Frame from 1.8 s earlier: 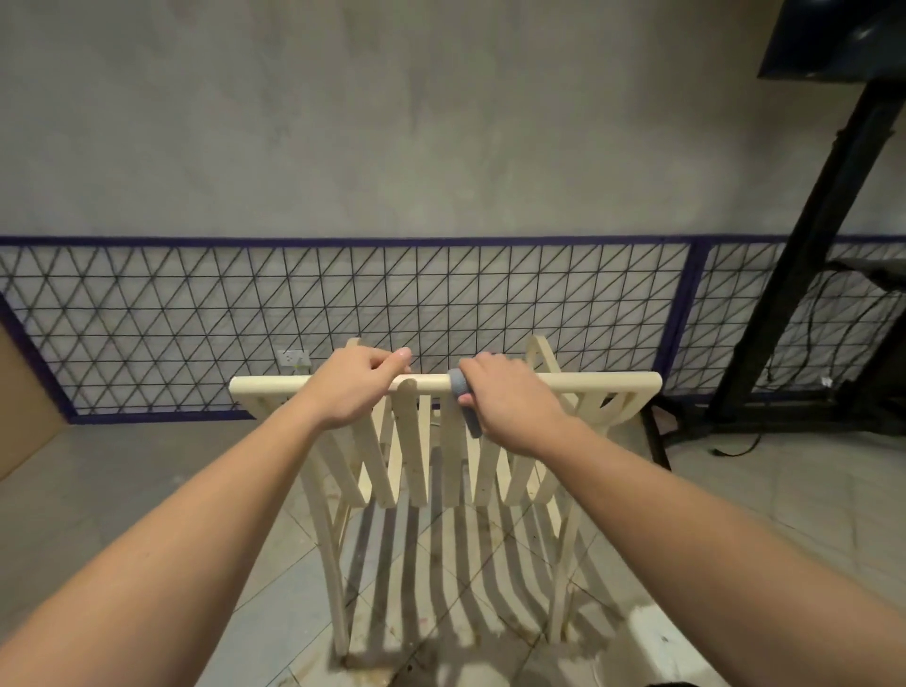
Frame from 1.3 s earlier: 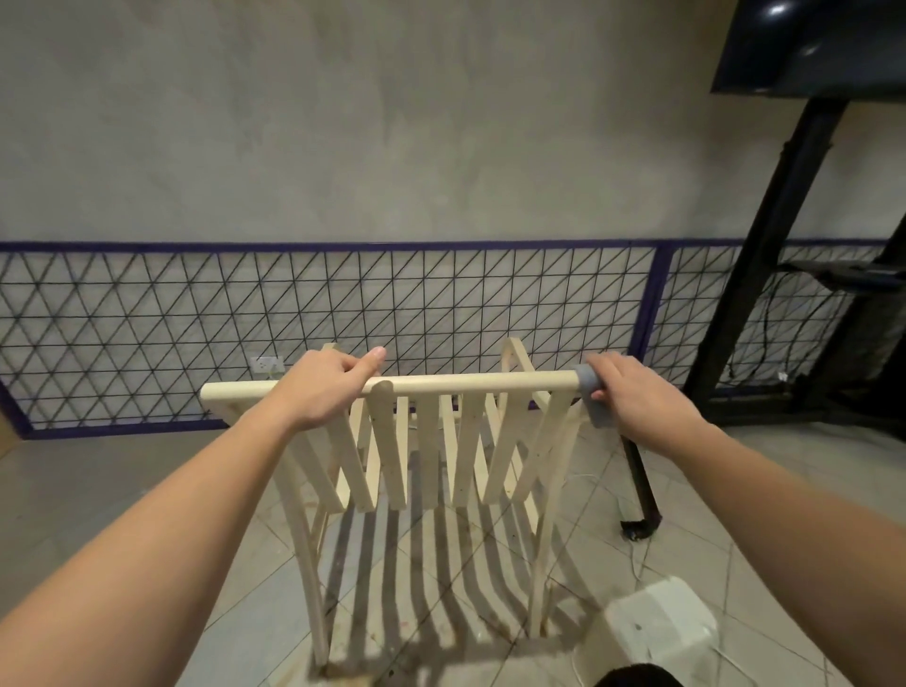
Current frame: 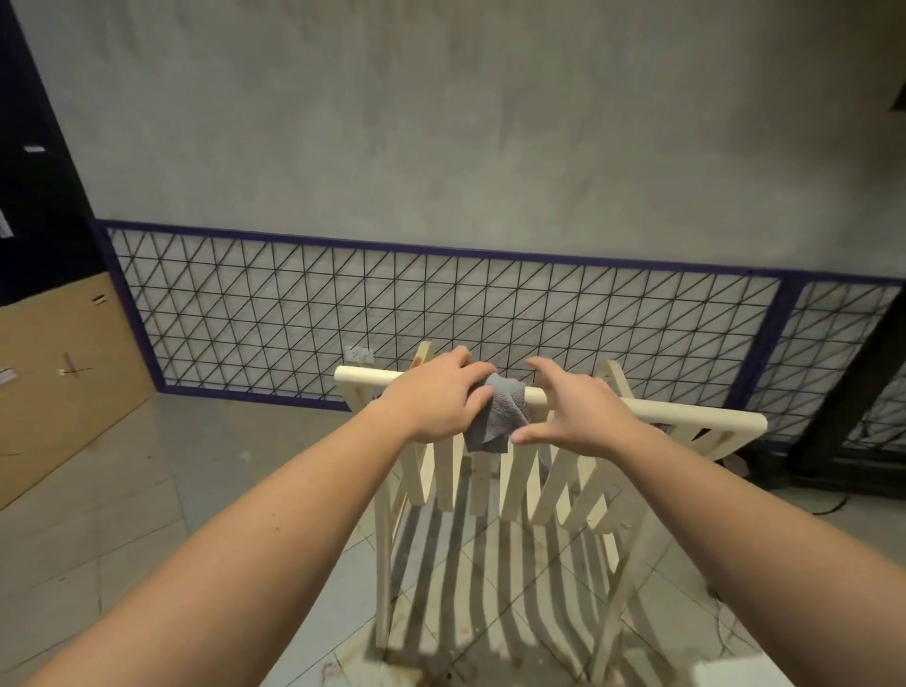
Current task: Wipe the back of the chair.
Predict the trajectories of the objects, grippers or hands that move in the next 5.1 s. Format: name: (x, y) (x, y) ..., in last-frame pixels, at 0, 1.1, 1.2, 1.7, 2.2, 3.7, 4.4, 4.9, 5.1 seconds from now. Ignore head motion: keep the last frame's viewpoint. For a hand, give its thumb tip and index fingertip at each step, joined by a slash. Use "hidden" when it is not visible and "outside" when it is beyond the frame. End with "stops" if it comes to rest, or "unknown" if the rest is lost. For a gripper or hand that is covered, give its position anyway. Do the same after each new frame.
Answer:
cream slatted chair: (512, 475) (519, 475) (516, 481) (521, 485) (529, 479) (537, 514) (555, 486) stops
gray cleaning cloth: (497, 411) (362, 391) (363, 389) (375, 398) (432, 433) (504, 472) (574, 457) (442, 480) (427, 533)
left hand: (493, 387)/(493, 366) (345, 385)/(366, 364) (351, 388)/(366, 365) (364, 402)/(373, 374) (427, 443)/(421, 410) (508, 485)/(522, 465) (569, 471)/(578, 459) (444, 470)/(445, 480) (429, 520)/(426, 533)
right hand: (505, 436)/(527, 357) (551, 407)/(555, 389) (557, 405)/(560, 396) (582, 404)/(579, 406) (627, 391)/(612, 382) (605, 410)/(623, 417) (667, 406)/(680, 397) (708, 465)/(680, 457) (595, 551)/(606, 526)

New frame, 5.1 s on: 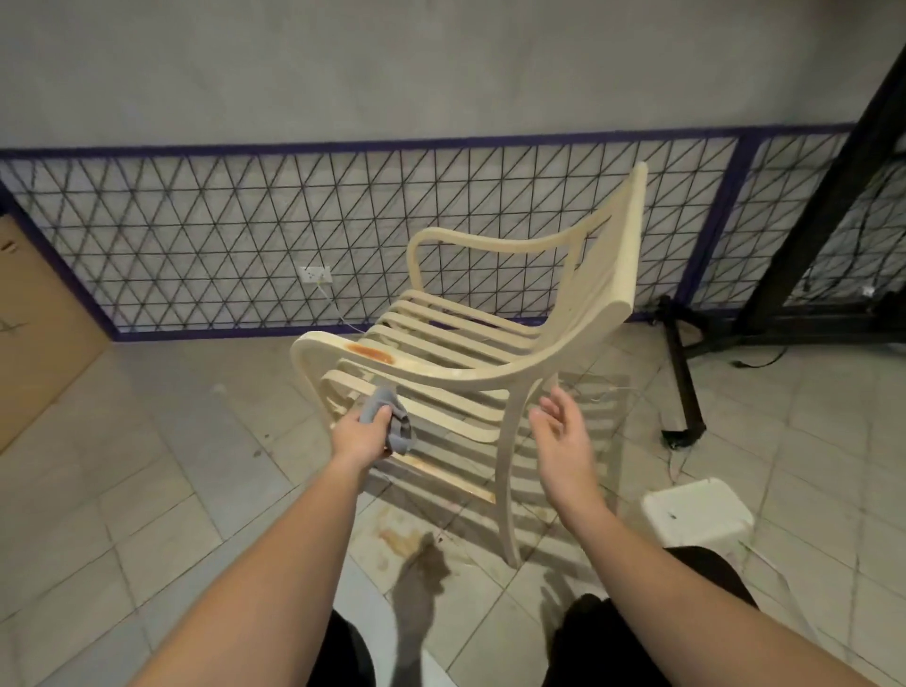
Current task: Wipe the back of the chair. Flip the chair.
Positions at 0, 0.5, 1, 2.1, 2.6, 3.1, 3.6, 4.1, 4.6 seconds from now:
cream slatted chair: (488, 351) (475, 340) (484, 342) (536, 342) (531, 352) (531, 352) (531, 352) (540, 339) (542, 336)
gray cleaning cloth: (388, 418) (382, 395) (405, 386) (499, 412) (519, 439) (516, 418) (606, 342) (653, 355) (707, 321)
left hand: (388, 406)/(388, 419) (375, 400)/(378, 400) (397, 390)/(411, 380) (487, 410)/(491, 407) (510, 439)/(528, 441) (508, 426)/(506, 424) (535, 390)/(530, 370) (538, 384)/(538, 391) (536, 379)/(531, 390)
right hand: (536, 402)/(548, 382) (546, 364)/(526, 375) (568, 366)/(559, 368) (678, 336)/(662, 337) (516, 449)/(522, 430) (531, 440)/(537, 416) (597, 354)/(608, 315) (665, 406)/(630, 372) (720, 353)/(688, 319)

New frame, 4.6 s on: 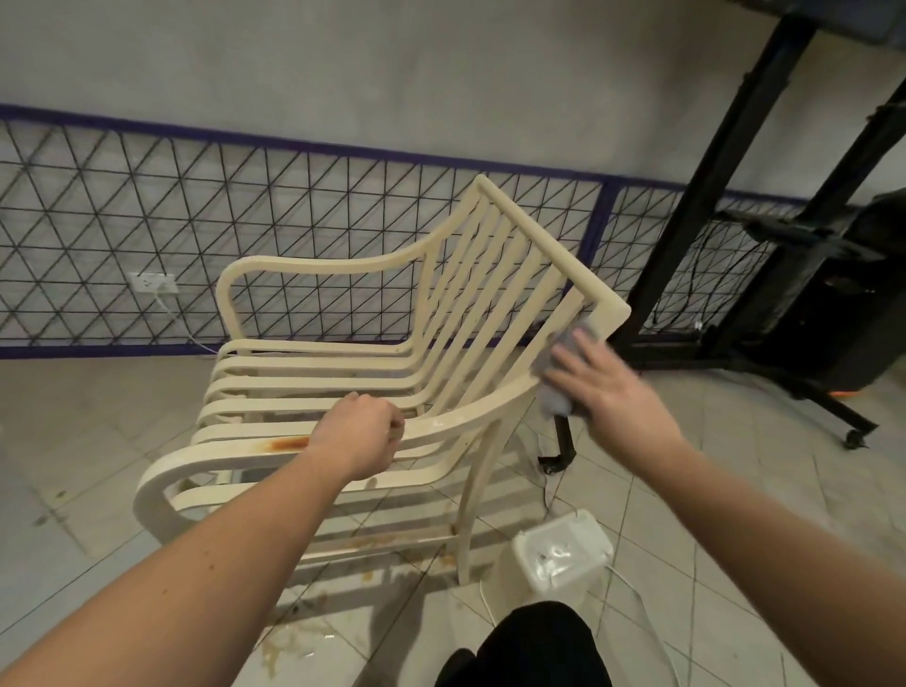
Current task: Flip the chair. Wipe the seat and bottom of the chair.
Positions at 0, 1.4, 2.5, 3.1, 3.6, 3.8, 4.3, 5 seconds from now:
gray cleaning cloth: (565, 368) (413, 446) (402, 433) (408, 418) (392, 399) (383, 425) (384, 415) (437, 386)
left hand: (389, 432)/(380, 446) (317, 460)/(322, 419) (382, 393)/(388, 405) (396, 382)/(382, 386) (380, 367)/(371, 381) (373, 343)/(371, 358) (366, 374)/(364, 376) (287, 451)/(283, 412)
right hand: (578, 402)/(547, 366) (434, 449)/(391, 432) (407, 382)/(399, 386) (424, 362)/(412, 378) (436, 343)/(431, 362) (418, 362)/(409, 340) (405, 366)/(403, 362) (425, 390)/(433, 364)

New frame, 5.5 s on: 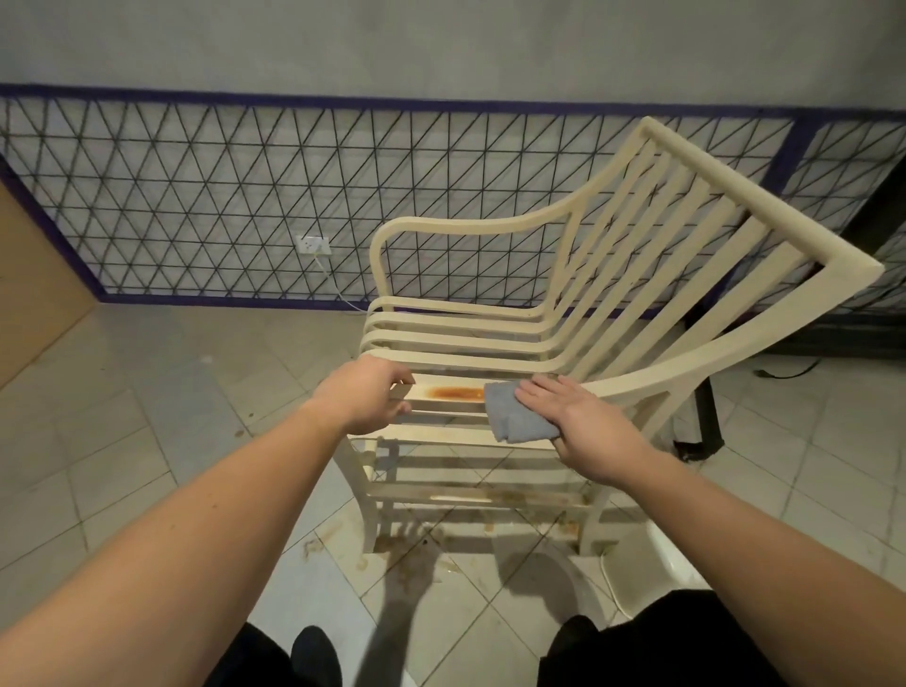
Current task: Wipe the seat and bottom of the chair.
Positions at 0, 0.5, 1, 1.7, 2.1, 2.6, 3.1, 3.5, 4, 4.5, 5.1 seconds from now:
cream slatted chair: (549, 347) (544, 349) (535, 353) (520, 352) (512, 352) (517, 351) (505, 351) (491, 349) (490, 349) (501, 353) (507, 349)
gray cleaning cloth: (517, 411) (510, 402) (545, 392) (483, 410) (491, 420) (478, 402) (445, 389) (408, 410) (397, 400) (505, 411) (528, 396)
left hand: (412, 403)/(414, 381) (382, 402)/(389, 388) (375, 398)/(391, 390) (375, 396)/(388, 386) (376, 395)/(388, 386) (380, 399)/(388, 385) (356, 415)/(358, 382) (355, 411)/(355, 393) (342, 422)/(340, 380) (377, 376)/(408, 360) (383, 387)/(409, 379)
right hand: (555, 422)/(517, 384) (507, 416)/(496, 374) (561, 402)/(531, 366) (468, 412)/(483, 387) (486, 413)/(475, 381) (486, 406)/(468, 381) (452, 395)/(439, 376) (417, 431)/(383, 422) (410, 439)/(368, 410) (529, 425)/(498, 385) (561, 419)/(520, 383)

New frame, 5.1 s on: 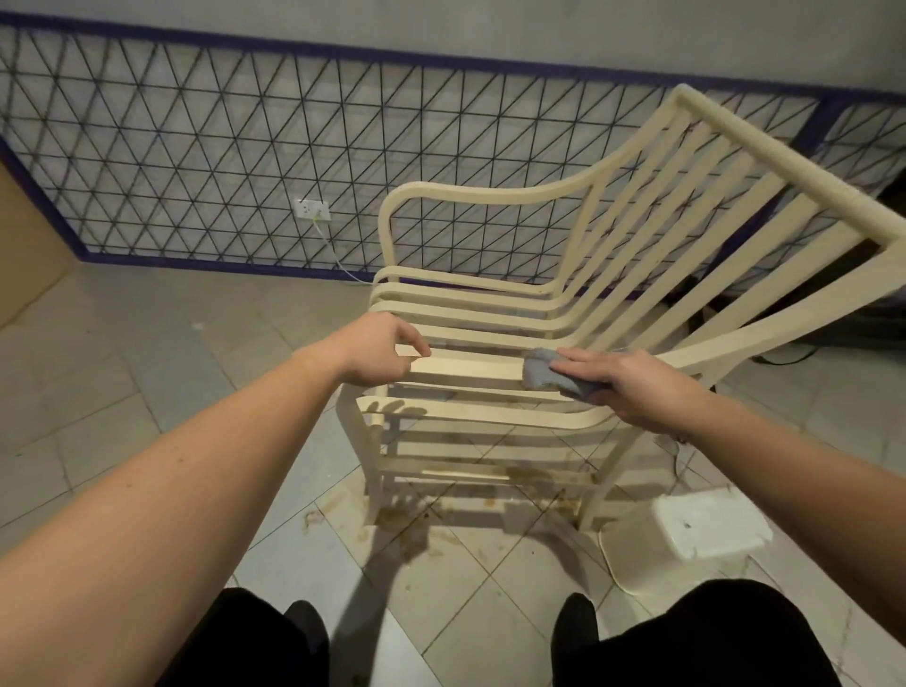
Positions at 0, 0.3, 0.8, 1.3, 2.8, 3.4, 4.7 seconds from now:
cream slatted chair: (555, 323) (556, 325) (544, 324) (556, 324) (540, 326) (523, 328) (542, 322)
gray cleaning cloth: (556, 374) (456, 366) (483, 371) (457, 375) (413, 369) (382, 386) (375, 329)
left hand: (405, 360)/(432, 353) (365, 345)/(402, 326) (396, 373)/(409, 353) (403, 371)/(409, 362) (362, 385)/(360, 362) (360, 395)/(363, 358) (344, 260)/(378, 269)
right hand: (590, 399)/(549, 361) (465, 396)/(454, 347) (493, 391)/(503, 367) (472, 385)/(470, 361) (411, 377)/(404, 344) (411, 394)/(368, 380) (393, 321)/(390, 305)

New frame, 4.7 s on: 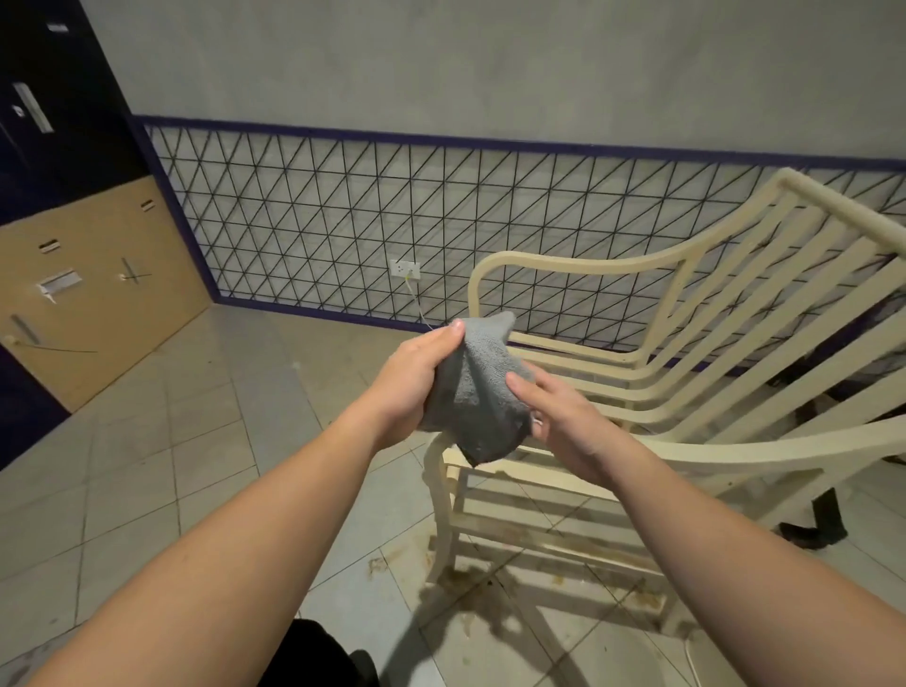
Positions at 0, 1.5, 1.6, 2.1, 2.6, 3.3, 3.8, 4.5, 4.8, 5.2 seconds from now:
cream slatted chair: (644, 397) (646, 400) (647, 399) (621, 401) (625, 407) (626, 403) (640, 401) (678, 403) (691, 402) (688, 408)
gray cleaning cloth: (478, 388) (484, 426) (461, 431) (486, 424) (432, 465) (513, 426) (463, 429) (578, 443) (648, 455) (556, 439)
left hand: (459, 325)/(486, 334) (461, 406)/(471, 420) (435, 416)/(455, 427) (494, 426)/(489, 419) (421, 430)/(443, 440) (504, 424)/(521, 406) (456, 434)/(460, 407) (575, 444)/(575, 417) (645, 463)/(619, 395) (532, 436)/(524, 416)
right hand: (499, 382)/(491, 366) (568, 429)/(571, 448) (563, 431)/(568, 447) (538, 422)/(544, 438) (539, 423)/(543, 435) (540, 422)/(542, 427) (543, 427)/(551, 437) (665, 436)/(660, 443) (667, 432)/(647, 399) (577, 454)/(562, 411)

